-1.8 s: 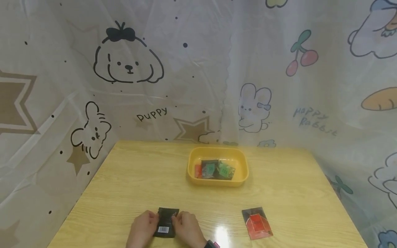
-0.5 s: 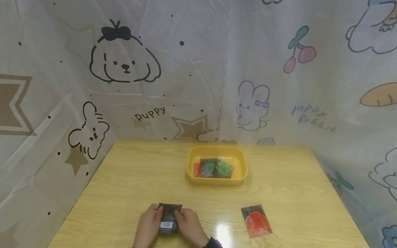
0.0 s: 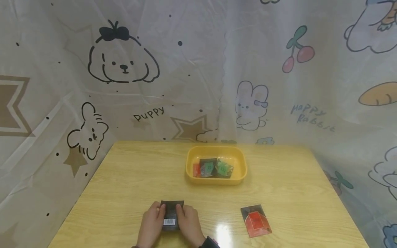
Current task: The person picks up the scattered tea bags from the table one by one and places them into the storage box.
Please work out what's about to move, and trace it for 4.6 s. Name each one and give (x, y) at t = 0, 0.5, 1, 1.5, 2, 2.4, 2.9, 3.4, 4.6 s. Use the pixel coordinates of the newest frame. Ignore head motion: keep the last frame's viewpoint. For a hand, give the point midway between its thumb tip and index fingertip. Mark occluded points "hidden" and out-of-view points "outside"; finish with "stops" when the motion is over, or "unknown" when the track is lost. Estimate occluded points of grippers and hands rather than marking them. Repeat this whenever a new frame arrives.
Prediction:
black tea bag with barcode: (171, 215) (174, 213) (178, 209) (182, 205) (187, 199) (189, 195) (192, 189) (194, 185) (197, 179)
left hand: (162, 203) (165, 201) (169, 197) (173, 193) (177, 188) (180, 184) (182, 179) (185, 175) (187, 170)
right hand: (172, 205) (174, 202) (179, 199) (184, 196) (189, 192) (193, 188) (195, 183) (198, 178) (201, 173)

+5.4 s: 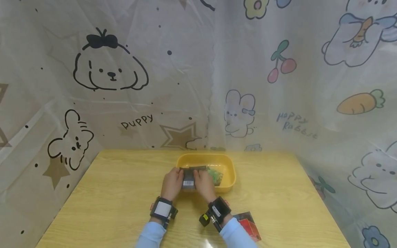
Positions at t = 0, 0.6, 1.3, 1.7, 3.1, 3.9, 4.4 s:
left hand: (179, 171) (180, 168) (180, 167) (177, 168) (189, 185) (201, 208) (212, 217)
right hand: (192, 173) (192, 169) (193, 169) (194, 169) (199, 177) (219, 200) (233, 208)

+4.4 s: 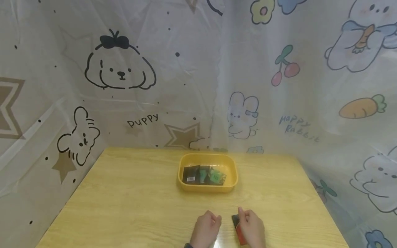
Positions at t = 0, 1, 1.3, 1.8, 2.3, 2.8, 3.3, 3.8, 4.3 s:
red and black tea bag: (239, 231) (244, 228) (244, 228) (242, 230) (240, 228) (240, 227) (238, 226) (234, 222) (227, 214)
left hand: (215, 215) (225, 223) (226, 225) (227, 224) (226, 218) (226, 214) (228, 211) (224, 209) (218, 202)
right hand: (235, 207) (249, 216) (248, 217) (245, 219) (245, 217) (242, 214) (238, 212) (235, 211) (230, 205)

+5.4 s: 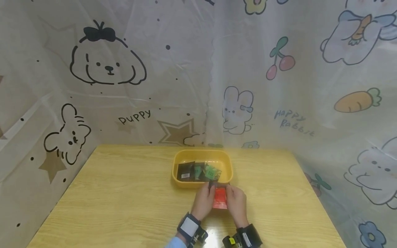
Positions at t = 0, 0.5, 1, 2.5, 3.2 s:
red and black tea bag: (220, 196) (219, 189) (217, 182) (217, 169) (216, 170)
left hand: (210, 185) (210, 176) (208, 170) (208, 159) (207, 160)
right hand: (223, 188) (222, 182) (220, 175) (220, 162) (219, 162)

